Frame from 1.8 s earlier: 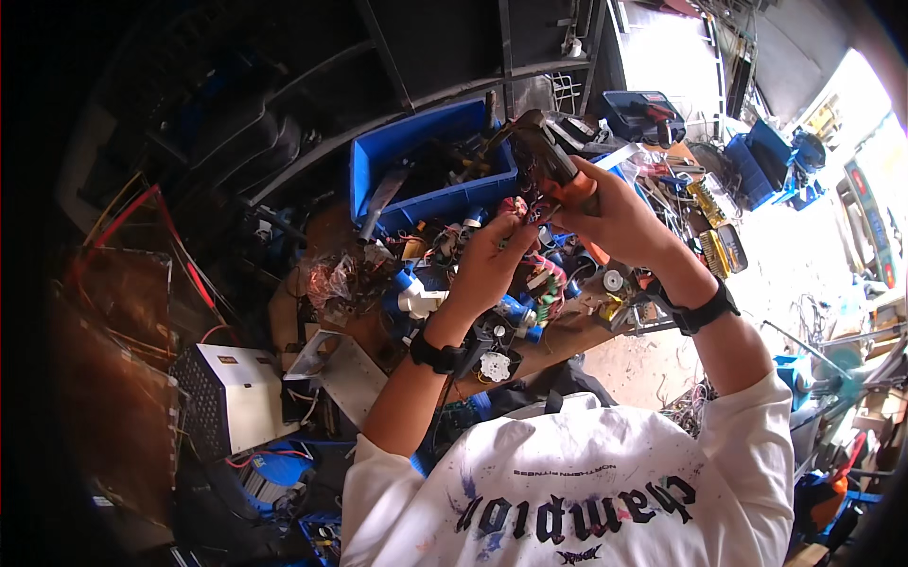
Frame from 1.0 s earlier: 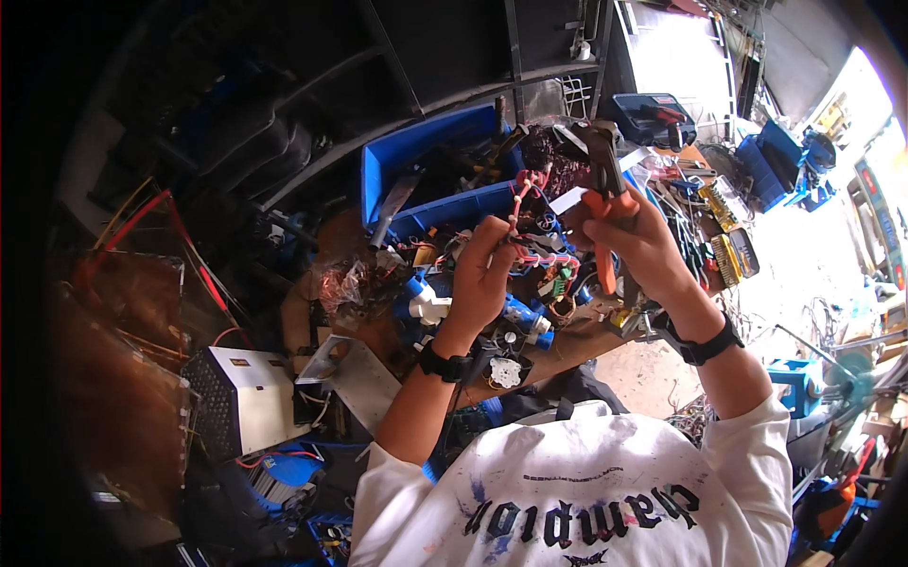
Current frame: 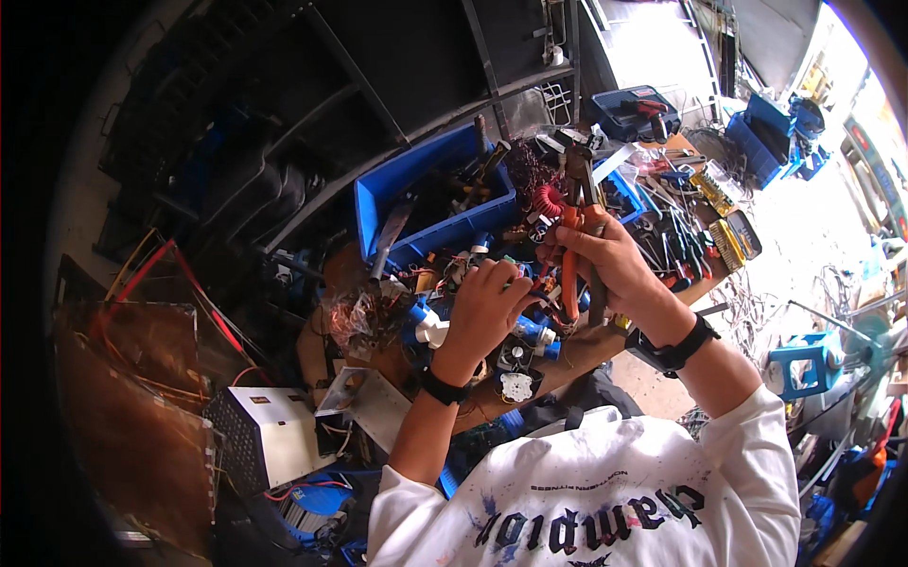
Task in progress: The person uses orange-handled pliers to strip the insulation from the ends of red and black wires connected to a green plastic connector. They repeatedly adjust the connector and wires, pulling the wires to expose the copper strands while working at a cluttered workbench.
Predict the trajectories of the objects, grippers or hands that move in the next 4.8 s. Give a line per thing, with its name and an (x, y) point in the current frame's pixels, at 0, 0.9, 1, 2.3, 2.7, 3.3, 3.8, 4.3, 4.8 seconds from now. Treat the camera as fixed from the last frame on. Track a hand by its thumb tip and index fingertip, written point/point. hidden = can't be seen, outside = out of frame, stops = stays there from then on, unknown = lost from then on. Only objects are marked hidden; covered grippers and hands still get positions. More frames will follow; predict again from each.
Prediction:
orange-handled pliers: (583, 217) (571, 225) (582, 224) (591, 184) (653, 189) (795, 238) (776, 194) (722, 183) (624, 229)
red and black wire harness with green connectors: (542, 269) (531, 245) (536, 245) (552, 243) (615, 242) (758, 264) (758, 225) (665, 227) (501, 223)
small green connector piece: hidden hidden hidden (463, 274) (495, 290) hidden hidden hidden hidden
left hand: (536, 299)/(528, 286) (510, 233)/(525, 236) (517, 239)/(527, 233) (458, 257)/(469, 242) (486, 289)/(497, 277) (577, 302)/(578, 307) (601, 282)/(605, 293) (595, 208)/(613, 205) (460, 196)/(472, 184)
right hand: (564, 229)/(559, 217) (548, 255)/(547, 221) (554, 254)/(554, 219) (567, 194)/(570, 178) (643, 186)/(644, 179) (799, 228)/(798, 208) (781, 193)/(774, 179) (728, 170)/(722, 154) (616, 243)/(616, 228)

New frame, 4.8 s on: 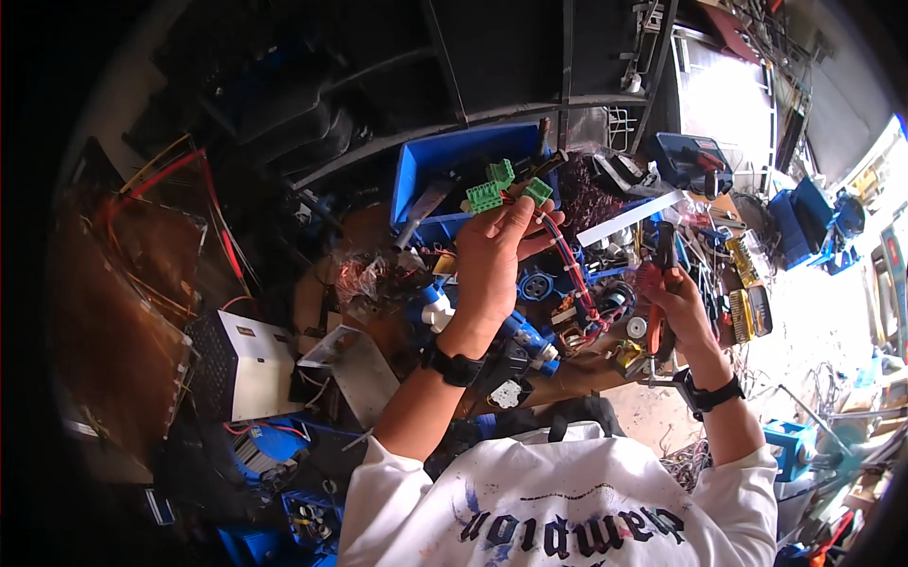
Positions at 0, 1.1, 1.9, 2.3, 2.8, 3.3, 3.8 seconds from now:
orange-handled pliers: (661, 276) (609, 232) (655, 250) (672, 260) (664, 256) (652, 259) (647, 268)
red and black wire harness with green connectors: (556, 238) (529, 285) (560, 305) (577, 305) (572, 294) (576, 297) (559, 287)
left hand: (526, 198)/(538, 190) (530, 246)/(544, 245) (574, 288)/(574, 277) (582, 291)/(587, 272) (565, 278)/(568, 259) (562, 292)/(571, 285) (565, 268)/(552, 259)
right hand: (649, 287)/(654, 273) (582, 243)/(583, 223) (619, 272)/(628, 230) (637, 272)/(649, 234) (624, 269)/(640, 237) (604, 280)/(623, 240) (599, 286)/(622, 247)

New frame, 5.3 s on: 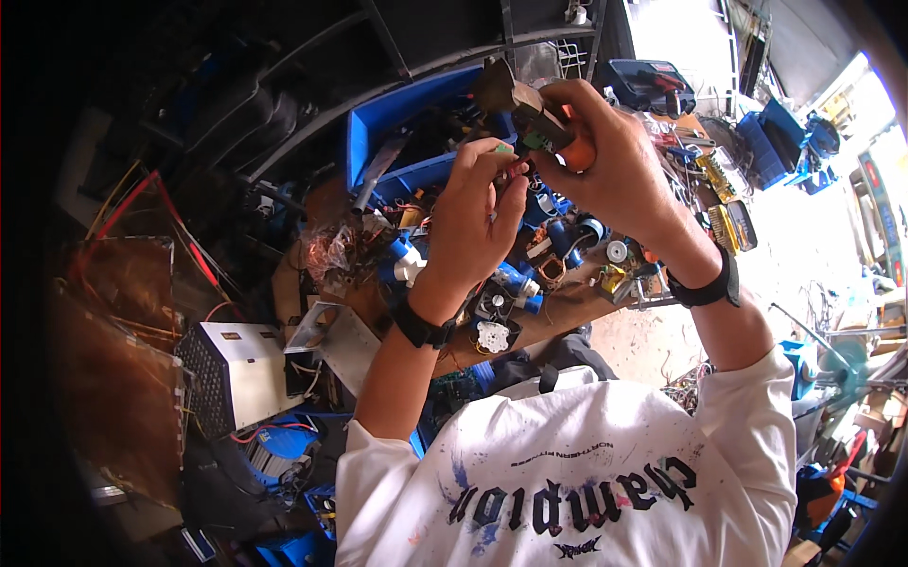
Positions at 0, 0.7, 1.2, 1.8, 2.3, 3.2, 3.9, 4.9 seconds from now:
orange-handled pliers: (556, 133) (561, 151) (613, 160) (573, 244) (533, 245) (546, 228) (531, 223) (572, 194)
red and black wire harness with green connectors: (514, 173) (503, 223) (484, 228) (489, 247) (505, 252) (507, 261) (505, 270) (491, 254)
left hand: (523, 179)/(516, 163) (520, 205)/(523, 179) (493, 180)/(491, 156) (493, 216)/(491, 205) (507, 250)/(502, 237) (519, 271)/(510, 249) (524, 285)/(504, 255) (508, 253)/(492, 227)
right hand: (542, 162)/(543, 99) (544, 177)/(545, 121) (589, 156)/(590, 144) (558, 242)/(569, 230) (523, 252)/(523, 237) (531, 230)/(533, 225) (520, 232)/(521, 232) (594, 214)/(555, 179)

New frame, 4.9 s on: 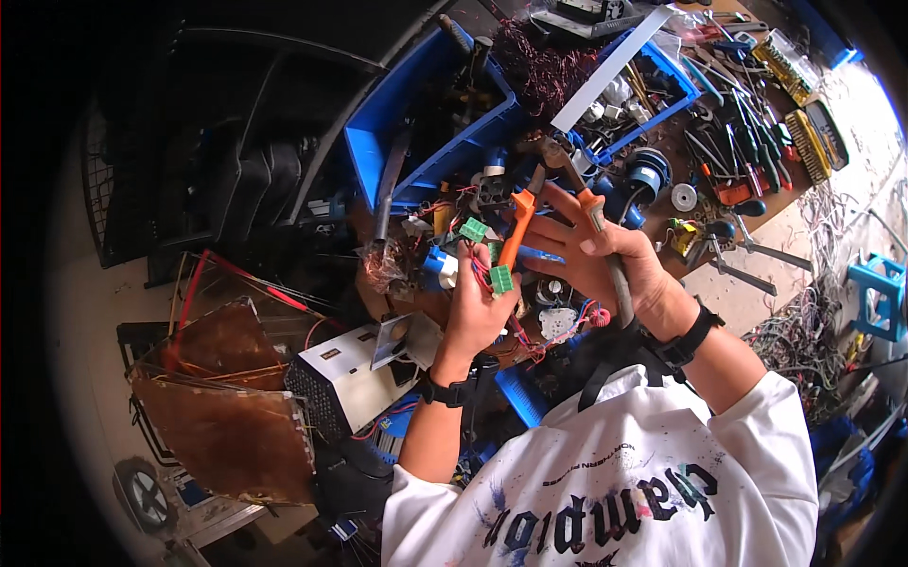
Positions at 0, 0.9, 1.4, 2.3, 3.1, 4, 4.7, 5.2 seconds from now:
orange-handled pliers: (562, 210) (564, 262) (559, 276) (543, 282) (541, 282) (517, 282) (514, 280) (521, 265)
red and black wire harness with green connectors: (497, 291) (490, 262) (487, 253) (493, 260) (494, 262) (453, 248) (459, 238) (461, 237)
left hand: (518, 282)/(491, 254) (487, 232)/(496, 211) (476, 223)/(489, 208) (476, 227)/(487, 221) (479, 229)/(484, 225) (428, 221)/(438, 184) (423, 209)/(436, 173) (421, 204)/(448, 196)
right hand: (594, 242)/(540, 184) (594, 326)/(543, 248) (581, 341)/(538, 279) (558, 338)/(523, 294) (554, 342)/(525, 292) (527, 351)/(505, 255) (528, 339)/(503, 293) (521, 321)/(502, 271)

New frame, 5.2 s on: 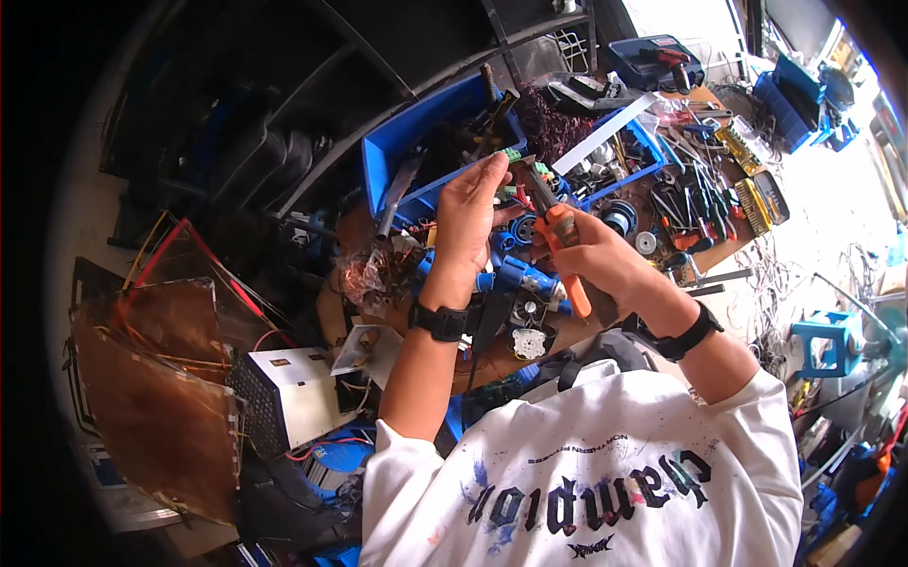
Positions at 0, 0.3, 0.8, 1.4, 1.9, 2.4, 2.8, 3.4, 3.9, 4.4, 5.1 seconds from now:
orange-handled pliers: (555, 218) (555, 227) (559, 222) (556, 215) (560, 218) (584, 206) (573, 215) (579, 201) (611, 236) (602, 246) (553, 240)
red and black wire harness with green connectors: (516, 191) (515, 197) (523, 199) (521, 195) (521, 194) (515, 200) (514, 198) (522, 204) (533, 235) (533, 231) (518, 197)
left hand: (501, 158)/(512, 163) (499, 159)/(510, 164) (500, 156)/(513, 160) (498, 152)/(510, 153) (492, 152)/(506, 150) (481, 149)/(497, 146) (482, 150)/(498, 150) (495, 165)/(511, 166) (509, 211)/(516, 214) (501, 216)/(505, 221) (546, 266)/(552, 277)
right hand: (551, 258)/(535, 227) (557, 264)/(535, 226) (563, 257)/(544, 214) (535, 242)/(541, 226) (542, 246)/(541, 229) (582, 235)/(569, 223) (559, 233)/(556, 229) (567, 220)/(562, 212) (604, 242)/(599, 233) (594, 253)/(593, 250) (547, 244)/(546, 247)

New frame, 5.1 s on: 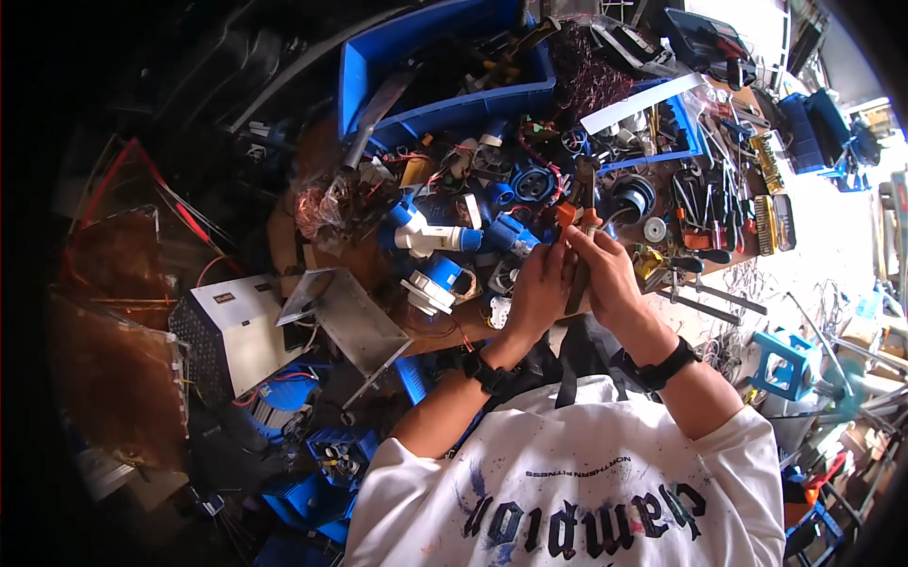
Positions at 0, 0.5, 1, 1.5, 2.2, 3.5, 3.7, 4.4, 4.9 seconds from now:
orange-handled pliers: (579, 221) (583, 214) (632, 211) (661, 213) (656, 211) (632, 259) (641, 260) (648, 273) (652, 277)
red and black wire harness with green connectors: (539, 149) (539, 149) (539, 149) (536, 167) (547, 151) (564, 220) (568, 235) (562, 246) (560, 256)
left hand: (562, 249)/(562, 261) (543, 232)/(541, 252) (586, 212)/(588, 239) (519, 140)/(514, 147) (538, 128)/(532, 121) (562, 191)/(570, 171) (575, 195)/(589, 176) (575, 207)/(587, 189) (575, 209)/(591, 192)
right hand: (575, 228)/(569, 228) (592, 225)/(583, 224) (649, 240)/(621, 188) (667, 252)/(652, 201) (660, 249)/(643, 198) (625, 315)/(614, 279) (633, 323)/(618, 278) (643, 328)/(622, 280) (642, 327)/(629, 281)

